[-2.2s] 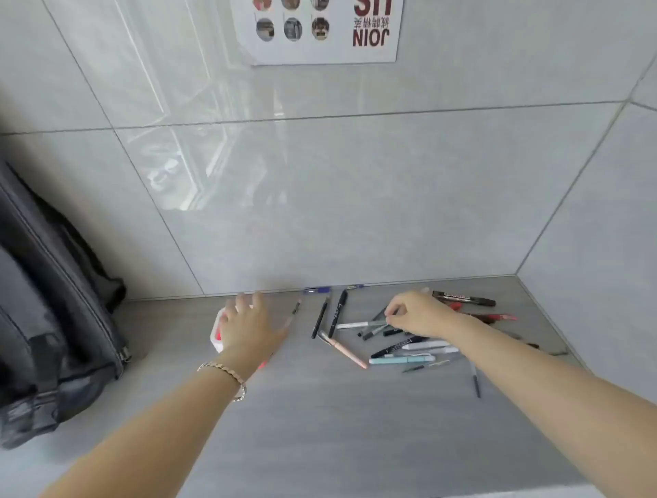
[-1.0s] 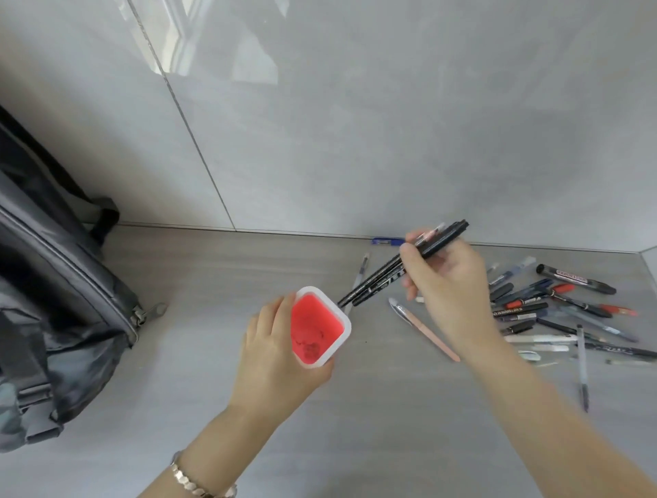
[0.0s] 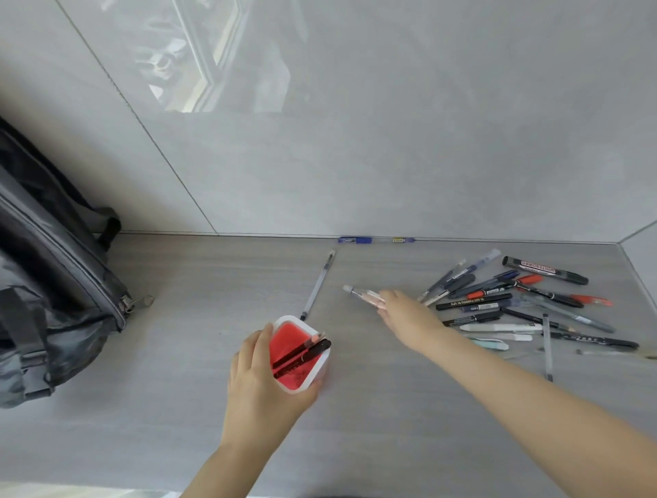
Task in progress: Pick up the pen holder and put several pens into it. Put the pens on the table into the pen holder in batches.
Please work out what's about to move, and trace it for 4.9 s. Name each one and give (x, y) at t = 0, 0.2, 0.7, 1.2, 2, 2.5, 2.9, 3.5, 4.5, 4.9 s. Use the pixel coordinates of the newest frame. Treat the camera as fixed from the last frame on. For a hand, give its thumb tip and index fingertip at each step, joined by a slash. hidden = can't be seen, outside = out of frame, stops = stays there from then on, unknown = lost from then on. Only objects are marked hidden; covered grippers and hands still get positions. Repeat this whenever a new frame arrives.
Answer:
white and red pen holder: (299, 355) (319, 342) (333, 340) (265, 308) (309, 303) (360, 325) (446, 349) (619, 365) (522, 354) (525, 368)
slim black pen: (298, 351) (317, 337) hidden hidden hidden hidden hidden hidden hidden hidden
black twin-tip marker: (304, 357) (325, 344) hidden hidden hidden hidden hidden hidden hidden hidden
peach pen: (372, 300) (430, 273) (338, 342) (271, 303) (312, 304) (375, 334) (442, 366) (616, 377) (513, 366) hidden
clear pen with black tip: (318, 285) (318, 285) (318, 285) (325, 294) (393, 260) hidden hidden hidden hidden hidden
blue-capped gel pen: (376, 239) (376, 239) (376, 239) (376, 239) (380, 236) (374, 319) (446, 350) (625, 374) (524, 361) (525, 381)
pair of dark gray gel pens: (448, 282) (448, 282) (448, 282) (448, 282) (448, 282) (448, 282) (448, 282) (453, 278) (477, 234) (513, 338)
left hand: (328, 377)/(277, 317) (343, 366)/(298, 306) (357, 367)/(315, 303) (293, 328)/(245, 281) (332, 324)/(291, 273) (381, 357)/(355, 292) (453, 397)/(437, 293) (440, 290)/(431, 281) (504, 262)/(521, 257) (534, 340)/(581, 288)
right hand: (385, 306)/(385, 300) (419, 264)/(410, 260) (351, 319)/(360, 281) (323, 280)/(327, 274) (380, 246)/(380, 252) (362, 318)/(368, 277) (442, 391)/(456, 297) (582, 408)/(655, 346) (491, 393)/(539, 323) (494, 409)/(539, 332)

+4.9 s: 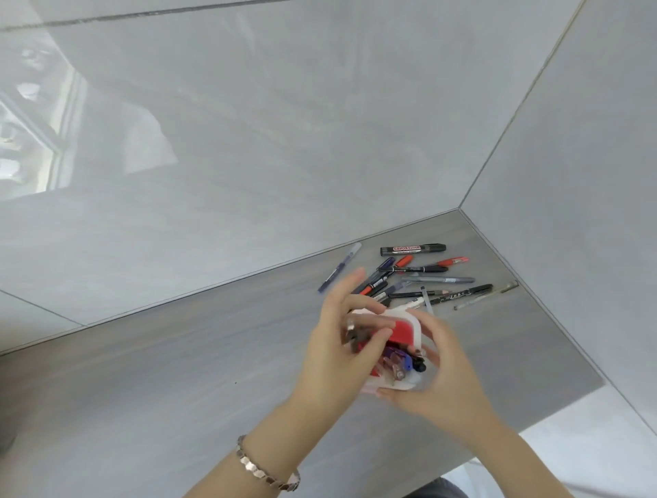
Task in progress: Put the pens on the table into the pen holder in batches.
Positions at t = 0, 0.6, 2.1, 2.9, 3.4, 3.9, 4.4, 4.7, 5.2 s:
white and red pen holder: (390, 352) (488, 303) (452, 336) (454, 352) (450, 353) (477, 356) (517, 341) (502, 343) (495, 349)
blue-capped gel pen: (400, 360) (490, 312) (443, 348) (440, 370) (440, 373) (476, 354) (508, 337) (494, 337) (486, 344)
pair of dark gray gel pens: (359, 337) (470, 292) hidden hidden hidden hidden hidden hidden hidden
red-capped marker: (390, 272) (390, 272) (429, 299) (443, 326) (473, 344) (465, 338) (496, 320) (481, 322) (473, 327)
navy pen: (375, 275) (375, 275) (407, 297) (420, 356) (422, 352) (460, 337) (483, 327) (469, 329) (461, 336)
light blue pen: (365, 336) (365, 336) (365, 336) (365, 336) (365, 336) (365, 336) (387, 335) (373, 337) (387, 337)
left hand: (384, 327)/(379, 280) (375, 269)/(351, 249) (448, 310)/(454, 286) (447, 326)/(444, 299) (436, 314)/(422, 295) (498, 347)/(462, 288) (373, 339)/(369, 325) (363, 342)/(367, 324) (385, 335)/(376, 326)
right hand: (376, 401)/(393, 316) (496, 346)/(490, 278) (441, 375)/(448, 300) (446, 395)/(455, 319) (447, 397)/(452, 317) (463, 399)/(470, 324) (502, 380)/(526, 317) (486, 384)/(512, 318) (484, 384)/(503, 321)

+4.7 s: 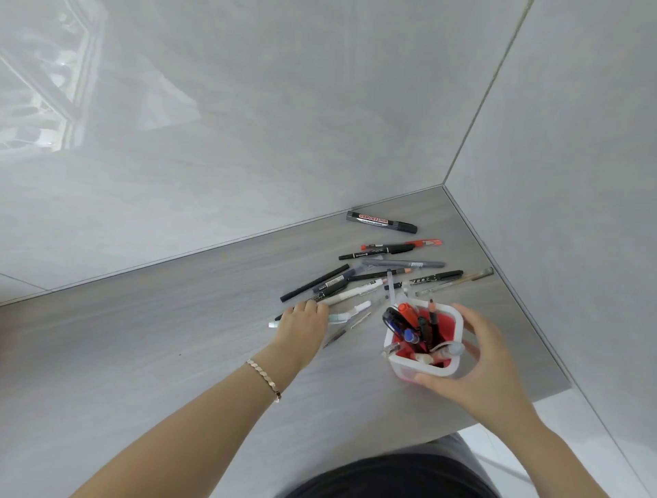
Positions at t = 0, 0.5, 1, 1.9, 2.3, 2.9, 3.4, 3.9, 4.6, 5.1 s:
white and red pen holder: (424, 341) (419, 346) (391, 348) (439, 354) (463, 333) (427, 342) (385, 348) (375, 373) (308, 352) (284, 354)
blue-capped gel pen: (411, 335) (404, 341) (397, 328) (424, 353) (444, 328) (407, 340) (402, 343) (384, 367) (303, 341) (279, 342)
red-capped marker: (410, 315) (403, 321) (390, 311) (438, 307) (465, 288) (422, 298) (383, 309) (375, 328) (304, 310) (275, 316)
navy pen: (396, 322) (390, 329) (378, 324) hidden hidden hidden hidden hidden hidden hidden
light blue pen: (318, 320) (331, 321) (334, 325) hidden hidden hidden hidden hidden hidden hidden
white pen: (351, 294) (351, 294) (351, 294) (351, 294) (367, 286) (328, 300) (337, 345) hidden hidden hidden
left hand: (311, 324)/(318, 307) (333, 319)/(328, 309) (362, 317)/(358, 309) (386, 307)/(375, 265) (365, 312)/(356, 277) (334, 304)/(330, 304) (365, 344)/(364, 335) (357, 352)/(364, 306) (328, 407)/(285, 288) (296, 382)/(260, 308)
right hand: (402, 383)/(436, 315) (401, 383)/(431, 316) (376, 388)/(404, 310) (420, 403)/(449, 324) (441, 371)/(477, 306) (411, 381)/(440, 312) (371, 389)/(394, 307) (357, 417)/(376, 328) (300, 391)/(305, 312) (347, 335)/(334, 298)

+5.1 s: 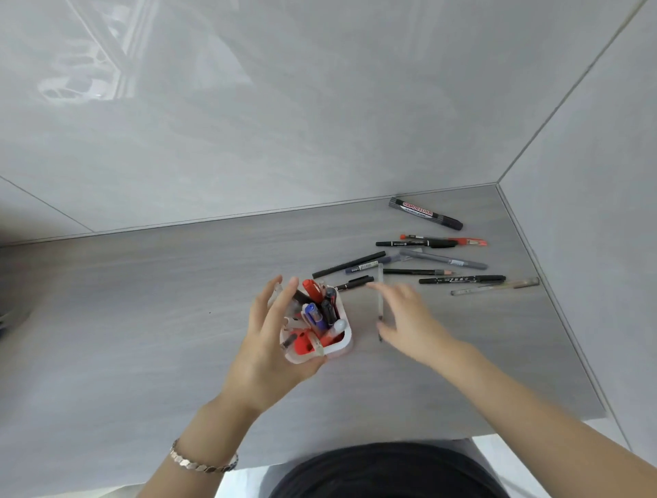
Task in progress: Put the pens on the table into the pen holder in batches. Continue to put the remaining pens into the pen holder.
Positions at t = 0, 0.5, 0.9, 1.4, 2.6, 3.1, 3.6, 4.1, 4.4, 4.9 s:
white and red pen holder: (317, 329) (322, 326) (336, 322) (335, 321) (331, 323) (362, 309) stops
blue-capped gel pen: (314, 316) (327, 310) (343, 306) (344, 306) (342, 305) (365, 290) (365, 297) (365, 298) (363, 297) (364, 292)
red-capped marker: (313, 291) (321, 286) (337, 283) (337, 283) (336, 282) (358, 268) (359, 274) stops
translucent gray pen: (380, 303) (400, 264) (433, 261) (443, 271) hidden hidden hidden hidden hidden hidden
black pencil: (418, 272) (418, 272) (414, 269) (401, 305) hidden hidden hidden hidden hidden hidden
black marker with white lettering: (462, 279) (462, 279) (462, 279) (462, 279) (462, 279) (462, 279) (479, 317) (440, 292) (385, 311) hidden
clear pen with gold cap: (495, 287) (495, 287) (495, 287) (495, 287) (495, 287) (495, 287) (481, 326) (434, 288) hidden hidden
left hand: (323, 359)/(302, 280) (328, 359)/(303, 278) (346, 354)/(319, 277) (349, 351)/(316, 276) (350, 353)/(318, 273) (376, 343)/(337, 257) (378, 342)/(341, 263) (378, 343)/(339, 260) (375, 344)/(338, 263) (370, 341)/(338, 266)
right hand: (376, 322)/(368, 283) (403, 274)/(400, 266) (438, 271)/(442, 265) (419, 295)/(422, 300) (352, 327)/(346, 310) (487, 268)/(536, 272) (473, 297)/(491, 279) (422, 286)/(460, 237) (368, 308)/(373, 280) (358, 335)/(350, 311)

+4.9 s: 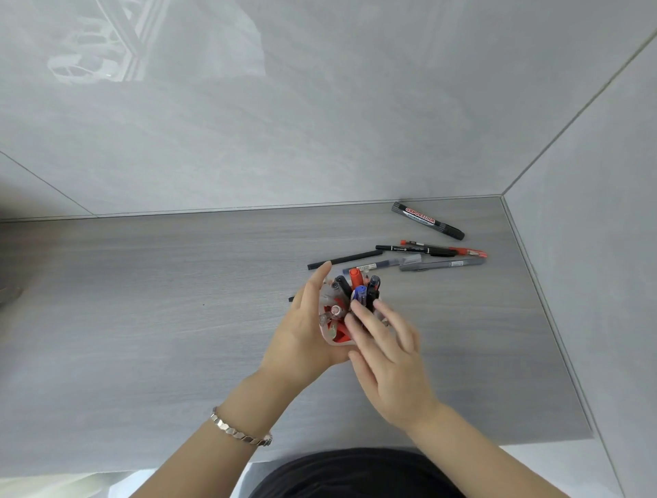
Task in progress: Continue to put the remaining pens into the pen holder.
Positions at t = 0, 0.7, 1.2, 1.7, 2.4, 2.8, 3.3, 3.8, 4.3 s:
white and red pen holder: (351, 314) (354, 316) (354, 317) (354, 320) (354, 319) (354, 319) (354, 319) (353, 317) (320, 299)
blue-capped gel pen: (359, 296) (359, 299) (359, 301) (359, 300) (358, 301) (358, 301) (358, 301) (358, 299) (322, 276)
red-capped marker: (356, 277) (356, 277) (356, 278) (356, 278) (356, 277) (356, 278) (356, 278) (356, 279) (314, 254)
black pen with thick grip: (416, 249) (420, 265) (462, 279) (409, 302) (379, 305) (379, 304) (375, 302) hidden hidden
gray pen: (441, 264) (475, 294) (506, 320) (423, 283) (456, 319) (466, 321) (415, 293) (382, 310) hidden
left hand: (362, 346)/(336, 268) (364, 350)/(335, 261) (364, 353)/(334, 262) (367, 352)/(334, 262) (366, 351)/(333, 262) (366, 352)/(332, 263) (366, 351)/(331, 262) (367, 349)/(331, 264) (336, 331)/(292, 258)
right hand: (351, 339)/(344, 314) (434, 282)/(437, 265) (458, 290)/(466, 306) (414, 297)/(424, 296) (440, 290)/(423, 271) (472, 312)/(437, 300) (402, 292)/(448, 256) (365, 325)/(397, 272) (367, 291)/(355, 268)

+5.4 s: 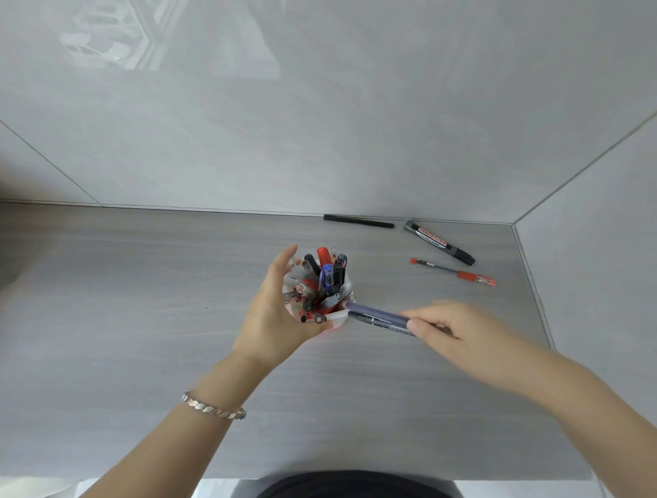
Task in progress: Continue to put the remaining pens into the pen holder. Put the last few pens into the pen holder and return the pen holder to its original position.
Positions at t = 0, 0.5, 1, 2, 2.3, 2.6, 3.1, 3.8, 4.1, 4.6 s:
white and red pen holder: (320, 298) (322, 302) (332, 298) (349, 284) (349, 284) (349, 284) (340, 290) stops
blue-capped gel pen: (326, 278) (331, 277) (336, 276) hidden hidden hidden (332, 258) (345, 261) stops
red-capped marker: (324, 257) (330, 251) (329, 254) (345, 238) stops
thick black whiteboard marker: (439, 242) (439, 242) (439, 242) (455, 257) (438, 284) (409, 272) (363, 254) (356, 268) (356, 269) (352, 265)
red gel pen: (454, 271) (454, 271) (454, 271) (467, 248) (470, 244) (425, 221) (347, 215) (390, 241) (440, 281) (378, 262)
left hand: (339, 325)/(303, 246) (342, 327)/(302, 240) (340, 321)/(312, 242) (378, 290)/(360, 223) (358, 263)/(356, 251) (348, 274)/(364, 248) (352, 302)/(321, 226) (355, 293)/(338, 230) (355, 292)/(339, 230) (352, 307)/(339, 228)
right hand: (403, 318)/(397, 332) (325, 264)/(331, 264) (384, 270)/(376, 246) (463, 269)/(472, 274) (452, 280)/(461, 286) (409, 259)/(420, 265) (347, 237)/(369, 249) (396, 260)/(399, 279) (445, 294)/(448, 289) (363, 261)/(377, 237)

